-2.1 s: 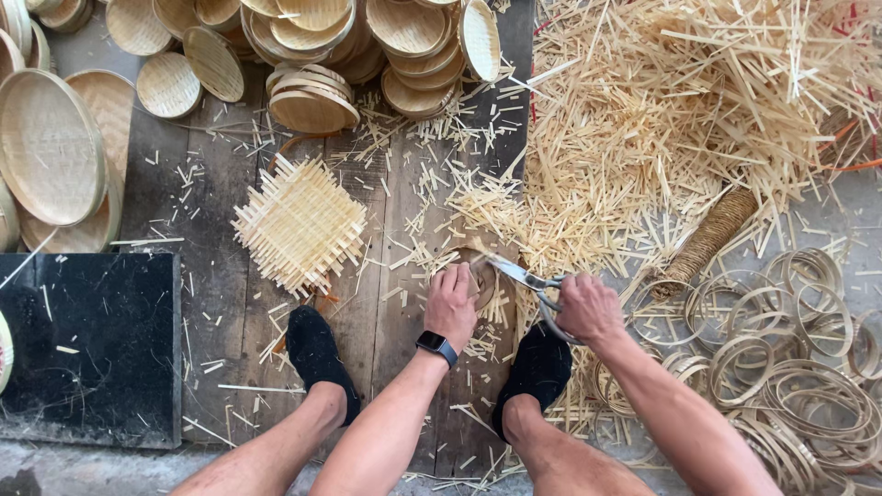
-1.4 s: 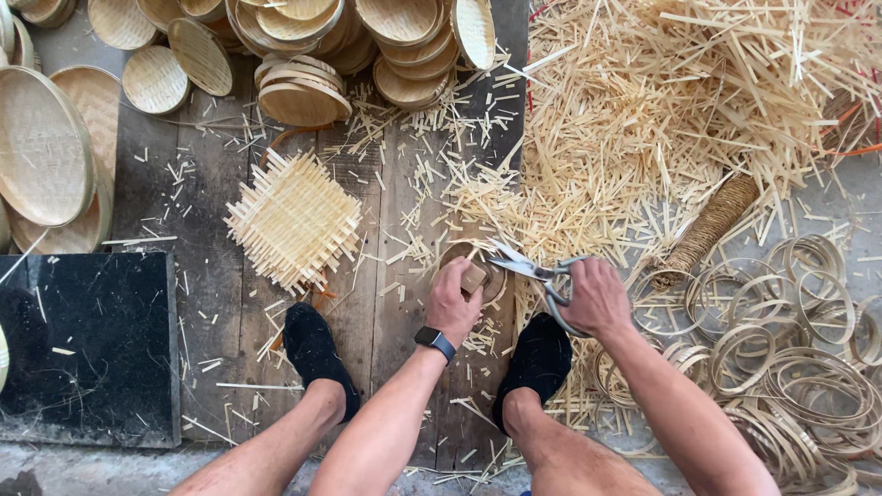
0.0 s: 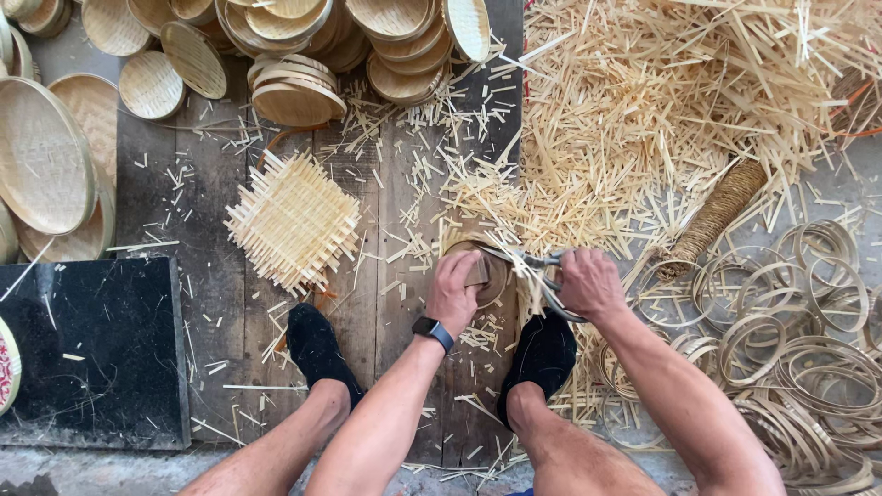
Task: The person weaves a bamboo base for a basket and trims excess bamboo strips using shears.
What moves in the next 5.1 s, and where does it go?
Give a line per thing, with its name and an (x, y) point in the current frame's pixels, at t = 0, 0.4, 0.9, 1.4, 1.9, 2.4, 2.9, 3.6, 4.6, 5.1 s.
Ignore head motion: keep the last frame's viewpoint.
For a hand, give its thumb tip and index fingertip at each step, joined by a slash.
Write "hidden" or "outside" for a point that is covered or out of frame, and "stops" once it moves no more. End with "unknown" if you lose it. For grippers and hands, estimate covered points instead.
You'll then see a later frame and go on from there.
large metal shears: (543, 269) (540, 268) (541, 272) (542, 266) (540, 270) (594, 248) stops
round wooden mold with block handle: (475, 271) (474, 272) (477, 276) (475, 273) (475, 277) (475, 284) (484, 296) (478, 291) (517, 283) (494, 291)
small round bamboo basket: (475, 271) (474, 272) (477, 276) (475, 273) (475, 277) (475, 284) (484, 296) (478, 291) (438, 275) hidden
left hand: (477, 285)/(478, 251) (485, 286)/(477, 252) (486, 291)/(487, 261) (478, 291)/(489, 260) (475, 296)/(487, 263) (462, 262)/(454, 247) (469, 270)/(462, 267) (460, 303)/(466, 303) (417, 240)/(418, 273) (409, 194)/(419, 226)
right hand: (569, 271)/(575, 267) (546, 281)/(574, 261) (566, 273)/(578, 267) (570, 273)/(579, 268) (557, 281)/(574, 270) (574, 276)/(594, 250) (511, 282)/(516, 287) (505, 293)/(507, 301) (539, 283)/(524, 287) (519, 292)/(501, 285)

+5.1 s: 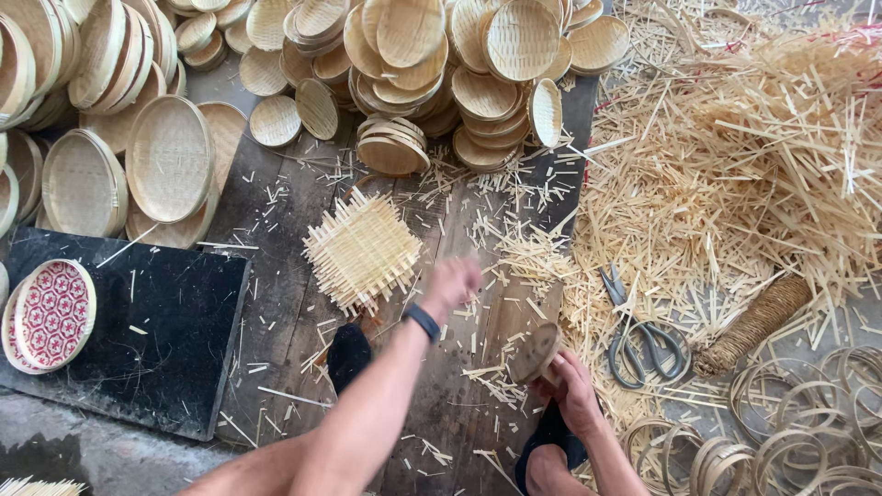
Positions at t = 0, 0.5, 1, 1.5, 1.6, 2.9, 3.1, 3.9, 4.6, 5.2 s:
round wooden mold with block handle: (535, 353) (508, 326) (507, 320) (507, 318) (507, 318) hidden hidden hidden hidden hidden
woven bamboo mat: (361, 251) (361, 251) (360, 236) (359, 233) (360, 233) (513, 320) (512, 322) (514, 314) (526, 334) (526, 334)
left hand: (474, 247)/(476, 277) (448, 290)/(436, 275) (375, 277)/(372, 267) (380, 280)/(367, 259) (375, 276)/(369, 262) (482, 322)/(476, 308) (480, 325)/(472, 310) (501, 349)/(523, 327) (582, 344)/(589, 314) (630, 343)/(631, 428)
right hand: (559, 358)/(542, 349) (533, 334)/(526, 328) (540, 337)/(531, 342) (542, 337)/(533, 344) (542, 337)/(534, 345) (548, 338)/(553, 336) (544, 338)/(551, 339) (582, 330)/(587, 328) (685, 372)/(687, 363) (651, 462)/(656, 440)

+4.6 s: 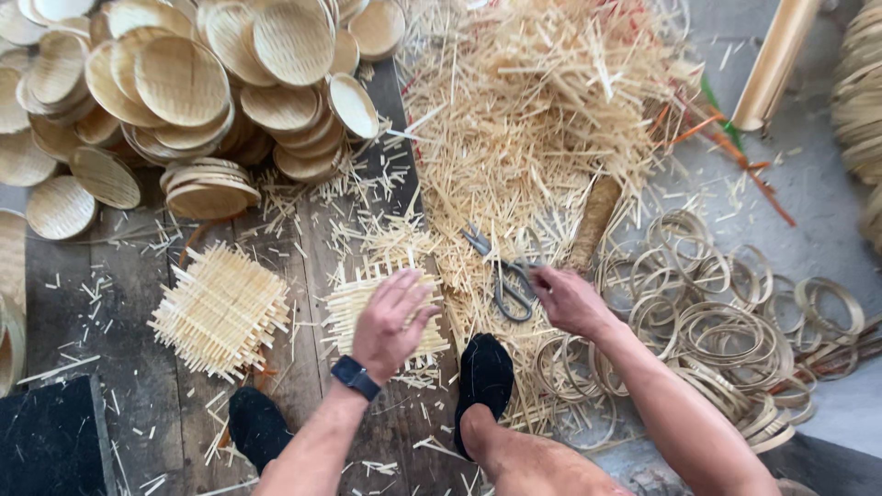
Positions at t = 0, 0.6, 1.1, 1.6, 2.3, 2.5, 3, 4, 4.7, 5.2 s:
thin bamboo hoop: hidden (495, 441) (461, 452) (366, 371) (399, 382) (399, 383) (392, 302) (402, 304) stops
left hand: (437, 310)/(432, 281) (422, 301)/(455, 373) (350, 329)/(390, 392) (269, 332)/(304, 321) (353, 317)/(364, 331) (371, 320)/(361, 336) (361, 316)/(358, 312) (371, 306)/(365, 302) stops
right hand: (534, 289)/(535, 281) (474, 394)/(466, 375) (403, 400)/(401, 386) (475, 267)/(482, 246) (415, 303)/(434, 337) (405, 308)/(437, 335) (429, 300)/(434, 294) (430, 294)/(434, 286) stops

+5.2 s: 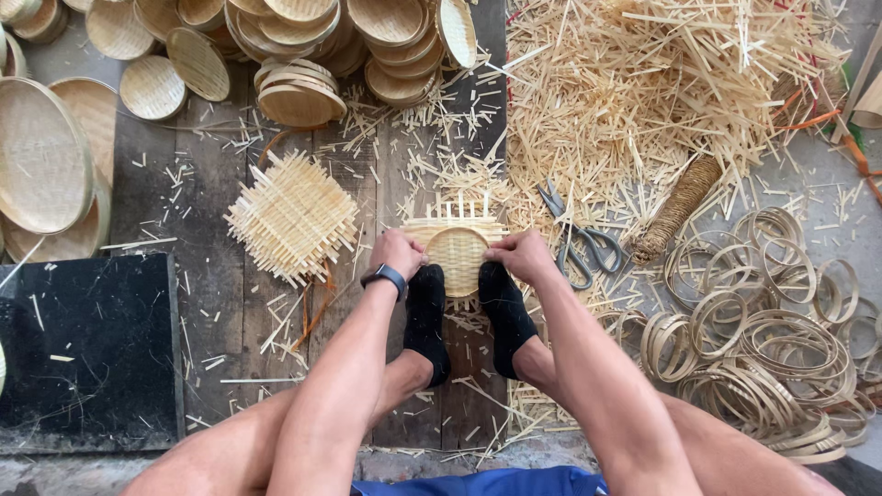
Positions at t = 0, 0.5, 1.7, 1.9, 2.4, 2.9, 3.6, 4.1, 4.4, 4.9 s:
large metal shears: (580, 238) (580, 238) (580, 238) (580, 238) (580, 238) (616, 267) (611, 181) (545, 263) (533, 257) (538, 251)
round wooden mold with block handle: hidden hidden hidden hidden (458, 268) (453, 261) (457, 257) (466, 241) (468, 249) (467, 252)
woven bamboo mat: (456, 254) (466, 256) (459, 257) (456, 257) (459, 271) (454, 260) (458, 255) (467, 240) (469, 247) (468, 250)
thin bamboo hoop: (458, 260) (466, 260) (458, 260) (456, 258) (458, 268) (453, 261) (457, 257) (466, 241) (468, 249) (467, 252)
bunch of bamboo offcuts: (565, 190) (565, 190) (565, 190) (565, 190) (565, 190) (565, 190) (606, 94) (600, 103) stops
left hand: (427, 253)/(420, 251) (469, 223)/(468, 219) (460, 224)/(459, 230) (460, 235)/(459, 220) (436, 300)/(450, 282) (461, 273)/(450, 241) (463, 271)/(446, 238) (468, 258)/(461, 218) (468, 264)/(467, 228) (453, 263)/(477, 235)
right hand: (491, 248)/(495, 242) (458, 287)/(453, 300) (477, 232)/(486, 250) (518, 203)/(525, 228) (595, 270)/(602, 273) (614, 282)/(608, 275) (615, 186)/(619, 189) (552, 282)/(567, 261) (553, 261)/(563, 257) (558, 251)/(570, 249)

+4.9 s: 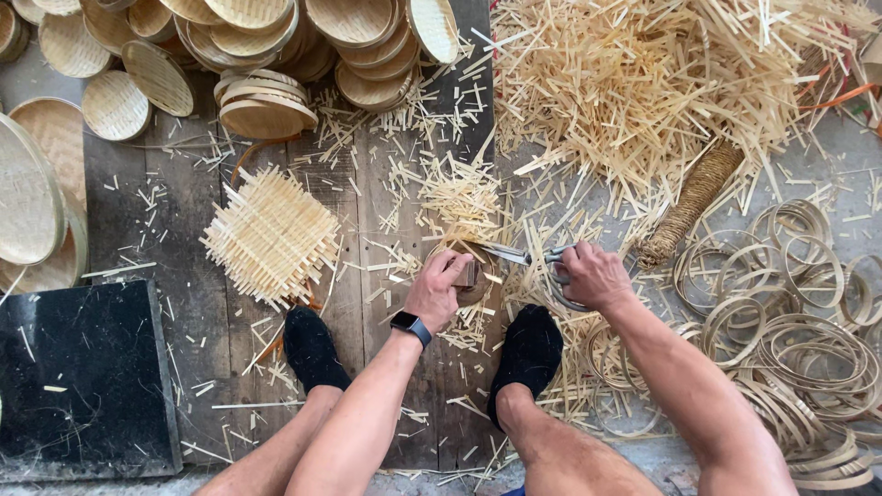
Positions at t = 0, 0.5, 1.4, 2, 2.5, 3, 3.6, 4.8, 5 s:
large metal shears: (540, 265) (548, 269) (546, 271) (537, 269) (538, 266) (540, 268) (533, 274) (600, 255) (600, 255)
round wooden mold with block handle: (459, 274) (461, 272) (465, 278) (467, 280) (470, 280) (473, 286) stops
woven bamboo mat: (459, 274) (461, 272) (465, 278) (467, 280) (470, 280) (473, 286) stops
thin bamboo hoop: (459, 274) (461, 272) (465, 278) (467, 280) (470, 280) (473, 286) stops
left hand: (445, 285)/(469, 257) (476, 294)/(447, 256) (478, 296)/(448, 253) (456, 301)/(474, 271) (478, 298)/(481, 266) (463, 302)/(474, 272) (455, 306)/(483, 289) (485, 301)/(462, 281) (486, 304)/(462, 282)
right hand: (562, 266)/(575, 262) (558, 273)/(581, 262) (566, 274)/(574, 259) (552, 279)/(567, 253) (553, 282)/(576, 248) (564, 279)/(575, 251) (550, 276)/(561, 257) (498, 283)/(503, 281) (500, 283)/(505, 281)

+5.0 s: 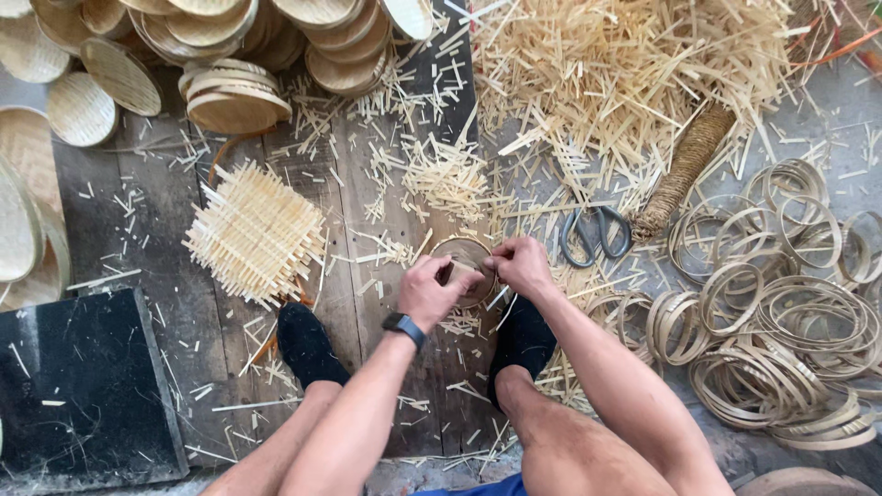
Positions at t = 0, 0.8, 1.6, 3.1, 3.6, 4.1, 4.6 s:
round wooden mold with block handle: (462, 270) (465, 285) (461, 282) (449, 275) (439, 250) (439, 249) hidden
woven bamboo mat: (255, 233) (255, 233) (255, 233) (255, 233) (240, 220) (183, 200) (431, 251)
left hand: (474, 281)/(448, 261) (453, 262)/(446, 250) (436, 286)/(447, 287) (433, 262)/(437, 264) (288, 255)/(257, 235) (220, 240)/(224, 244) (418, 282)/(404, 265)
right hand: (488, 259)/(493, 257) (489, 266)/(492, 264) (489, 278)/(493, 282) (485, 258)/(460, 266) (467, 266)/(463, 271) (483, 256)/(474, 259) (477, 258)/(481, 256)

